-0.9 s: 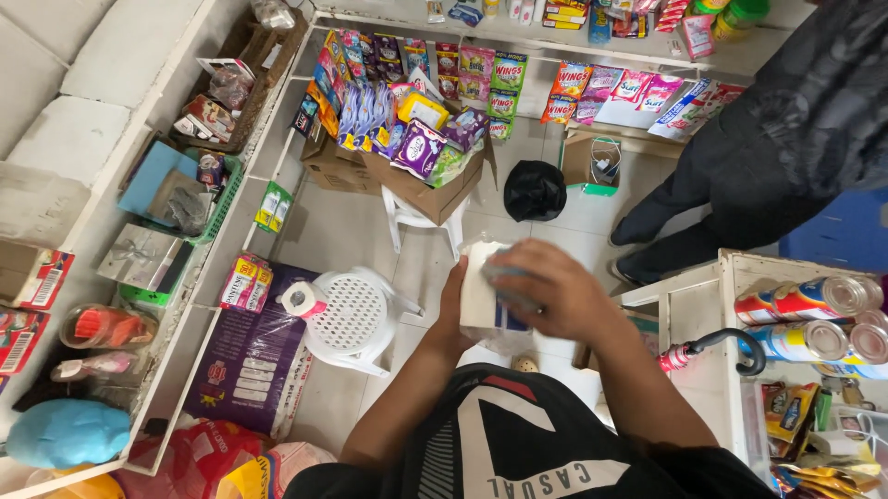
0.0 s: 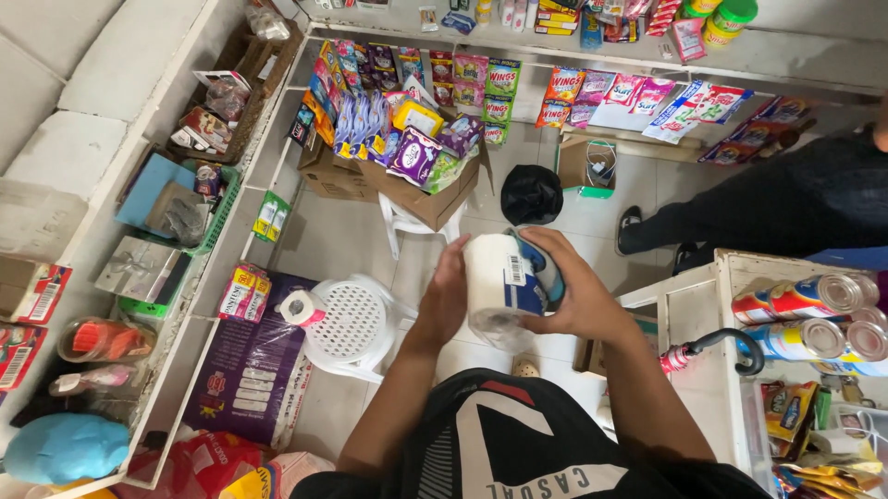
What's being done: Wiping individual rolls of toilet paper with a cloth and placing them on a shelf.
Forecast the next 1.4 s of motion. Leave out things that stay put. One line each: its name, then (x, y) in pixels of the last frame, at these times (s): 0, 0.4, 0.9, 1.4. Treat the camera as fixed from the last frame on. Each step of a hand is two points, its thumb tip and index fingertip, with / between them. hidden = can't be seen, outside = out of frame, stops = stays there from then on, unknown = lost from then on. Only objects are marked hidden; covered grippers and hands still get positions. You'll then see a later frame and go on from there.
left hand: (475, 297)/(466, 245) (493, 353)/(491, 246) (515, 310)/(481, 237) (506, 301)/(475, 238)
right hand: (515, 326)/(519, 236) (524, 332)/(520, 246) (509, 310)/(517, 234) (505, 308)/(511, 235)

